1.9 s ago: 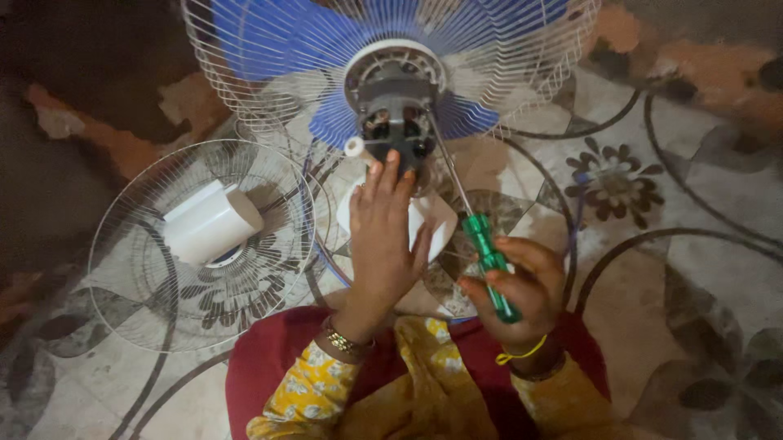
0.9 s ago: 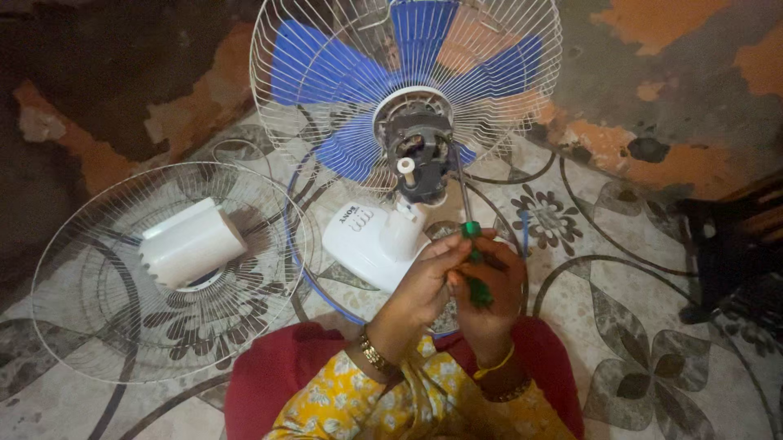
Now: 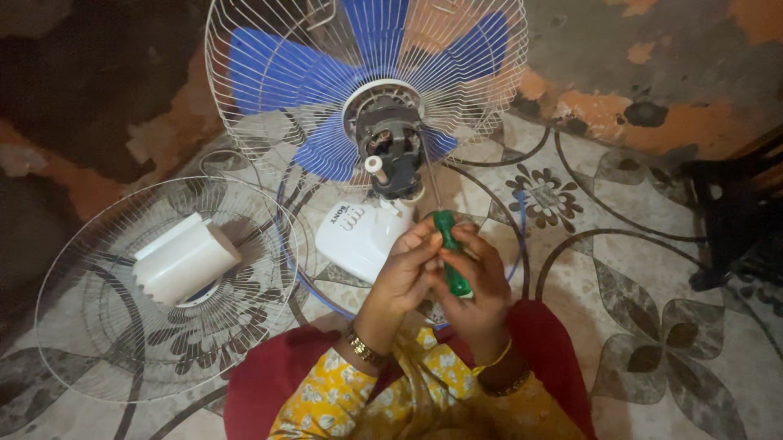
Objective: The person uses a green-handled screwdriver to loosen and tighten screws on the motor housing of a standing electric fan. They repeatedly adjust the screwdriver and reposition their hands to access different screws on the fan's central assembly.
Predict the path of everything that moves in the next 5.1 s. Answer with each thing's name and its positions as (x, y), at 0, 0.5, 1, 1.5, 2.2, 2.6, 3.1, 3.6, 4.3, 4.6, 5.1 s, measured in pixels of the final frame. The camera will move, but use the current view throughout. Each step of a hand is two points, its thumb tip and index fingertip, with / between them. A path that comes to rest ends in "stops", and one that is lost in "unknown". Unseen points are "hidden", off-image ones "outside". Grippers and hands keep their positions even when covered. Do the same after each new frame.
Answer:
left hand: (438, 238)/(450, 223) (432, 230)/(449, 217) (435, 238)/(447, 216) (437, 246)/(445, 217) (446, 245)/(441, 209) (452, 249)/(455, 212) (453, 247)/(451, 212) (448, 242)/(450, 216) (445, 237)/(455, 210) (446, 237)/(446, 209) (447, 240)/(453, 211)
right hand: (431, 270)/(447, 248) (429, 293)/(456, 267) (436, 287)/(453, 268) (441, 287)/(459, 266) (444, 285)/(462, 259) (451, 285)/(476, 257) (434, 283)/(459, 256) (444, 284)/(460, 262) (448, 280)/(470, 252) (438, 283)/(461, 253) (452, 282)/(463, 246)

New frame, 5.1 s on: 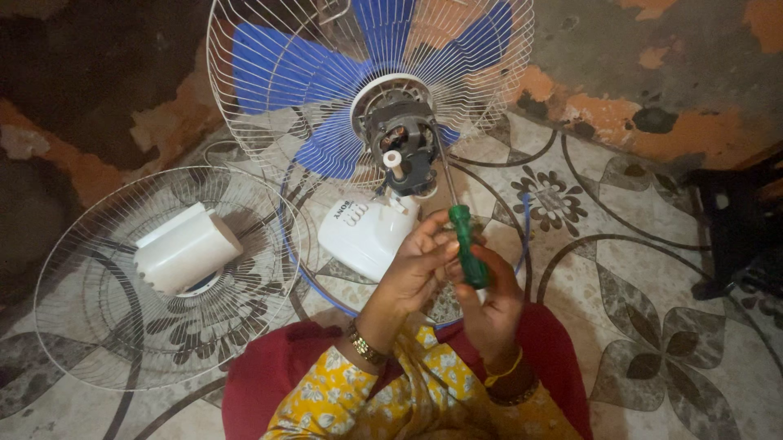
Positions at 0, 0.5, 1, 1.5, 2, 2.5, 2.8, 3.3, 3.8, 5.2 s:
left hand: (456, 243)/(463, 213) (455, 248)/(470, 226) (457, 237)/(465, 215) (466, 245)/(466, 217) (463, 246)/(465, 219) (456, 239)/(462, 216) (464, 243)/(465, 219) (458, 241)/(470, 223) (459, 236)/(463, 216) (409, 207)/(400, 182)
right hand: (460, 284)/(473, 250) (484, 275)/(479, 245) (467, 279)/(470, 248) (454, 278)/(479, 243) (492, 275)/(484, 240) (476, 280)/(473, 249) (459, 281)/(472, 244) (493, 280)/(485, 238) (477, 278)/(478, 245) (478, 273)/(491, 248)

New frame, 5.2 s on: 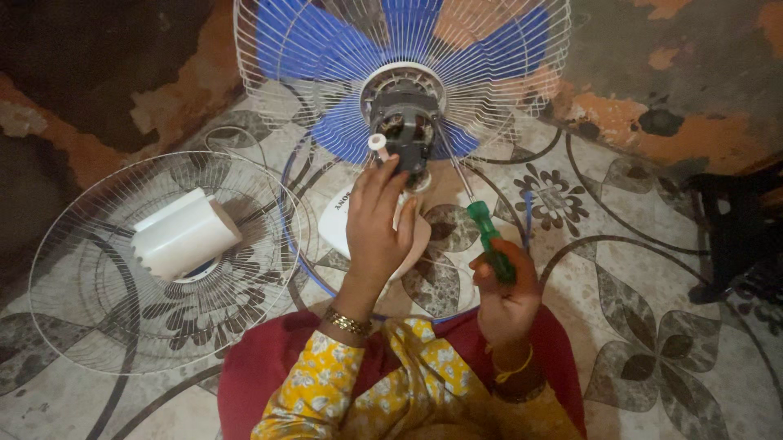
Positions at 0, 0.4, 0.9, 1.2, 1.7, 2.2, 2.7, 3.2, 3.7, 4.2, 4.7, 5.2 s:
green-handled screwdriver: (480, 214) (465, 217) (464, 216) (456, 215) (461, 212) (468, 211) (460, 209) (466, 208) (498, 195) (502, 196) (471, 212) (457, 218)
left hand: (414, 199)/(406, 174) (443, 215)/(446, 208) (459, 235)/(467, 231) (454, 226)/(464, 220) (454, 237)/(468, 217) (454, 234)/(461, 213) (457, 231)/(458, 203) (455, 236)/(473, 202) (433, 219)/(433, 175) (425, 215)/(421, 176) (411, 205)/(406, 173) (442, 220)/(464, 221)
right hand: (482, 268)/(496, 243) (469, 283)/(480, 238) (460, 285)/(486, 244) (454, 288)/(465, 266) (478, 280)/(481, 255) (478, 277)/(504, 256) (465, 280)/(474, 250) (478, 269)/(492, 249) (510, 252)/(532, 228) (536, 243)/(528, 240) (504, 245)/(488, 283) (476, 263)/(454, 285)

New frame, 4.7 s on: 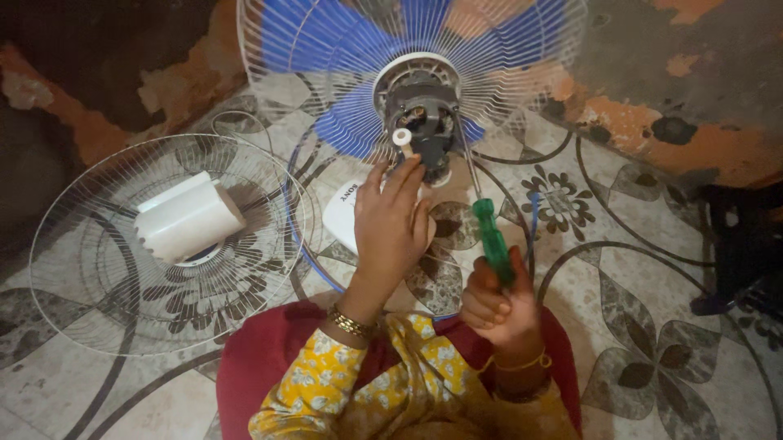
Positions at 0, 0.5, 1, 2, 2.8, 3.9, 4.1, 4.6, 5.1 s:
green-handled screwdriver: (483, 213) (469, 218) (456, 211) (501, 193) (516, 193) (501, 209) (498, 207) (477, 206) (458, 210)
left hand: (423, 202)/(419, 169) (454, 220)/(476, 221) (451, 220)/(460, 212) (456, 228)/(454, 175) (370, 169)/(342, 132) (432, 206)/(425, 161) (432, 207)/(426, 162) (467, 235)/(496, 228) (450, 227)/(467, 218)
right hand: (515, 248)/(497, 285) (485, 265)/(463, 286) (441, 293)/(470, 255) (523, 259)/(531, 236) (547, 250)/(561, 228) (517, 258)/(533, 262) (513, 259)/(530, 258) (492, 285)/(496, 260) (462, 280)/(479, 256)

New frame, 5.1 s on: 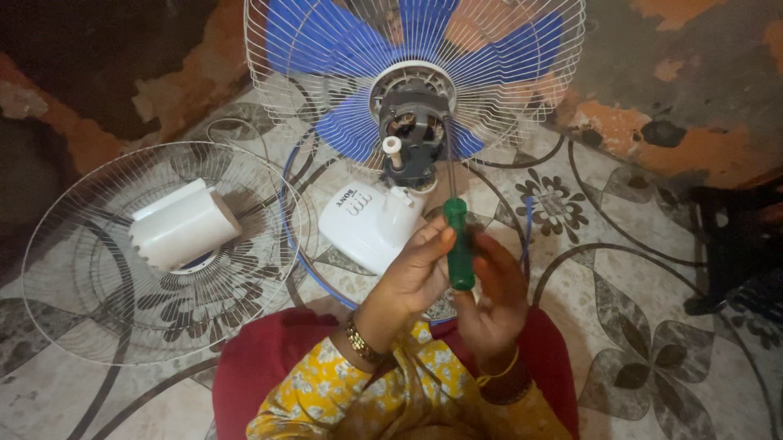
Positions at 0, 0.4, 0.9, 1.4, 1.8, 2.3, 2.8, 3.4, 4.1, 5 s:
green-handled screwdriver: (455, 213) (462, 213) (458, 214) (444, 218) (455, 211) (463, 205) (466, 207) (436, 210) (492, 207) (501, 201)
electric fan with blue blades: (414, 101) (414, 101) (414, 101) (414, 101) (414, 101) (414, 101) (414, 101) (414, 101) (418, 102) (429, 90)
left hand: (447, 230)/(464, 220) (453, 231)/(477, 208) (454, 228)/(473, 220) (436, 219)/(475, 201) (442, 217)/(465, 207) (464, 227)/(462, 209) (465, 240)/(461, 207) (420, 246)/(431, 234) (489, 212)/(446, 144) (468, 201)/(450, 174)
right hand: (459, 283)/(476, 259) (446, 278)/(481, 264) (438, 287)/(466, 258) (420, 290)/(453, 262) (448, 278)/(457, 248) (450, 265)/(471, 227) (472, 246)/(478, 226) (429, 257)/(420, 228) (498, 247)/(489, 211) (503, 237)/(499, 211)

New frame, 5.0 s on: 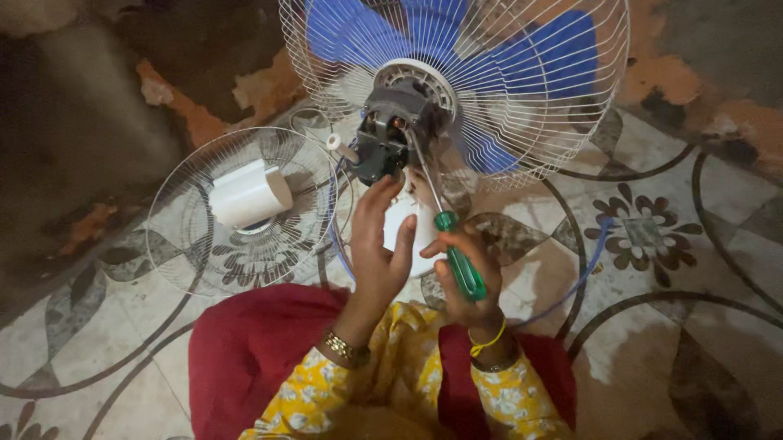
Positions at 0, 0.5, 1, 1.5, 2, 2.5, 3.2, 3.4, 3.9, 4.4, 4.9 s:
green-handled screwdriver: (447, 224) (454, 240) (450, 232) (440, 233) (431, 231) (437, 230) (439, 233) (435, 230) (440, 230) (440, 232) (430, 228)
left hand: (412, 218)/(398, 189) (425, 225)/(413, 194) (429, 233)/(421, 203) (432, 237)/(451, 239) (430, 234)/(434, 235) (425, 245)/(448, 226) (431, 231)/(456, 226) (429, 239)/(448, 223) (425, 243)/(441, 225) (426, 250)/(447, 221) (422, 237)/(429, 222)
right hand: (440, 261)/(444, 233) (446, 279)/(451, 250) (442, 269)/(446, 241) (420, 269)/(440, 242) (406, 300)/(429, 258) (417, 315)/(450, 283) (416, 309)/(460, 288) (420, 315)/(450, 281) (418, 308)/(457, 278) (418, 310)/(456, 286) (419, 312)/(437, 284)

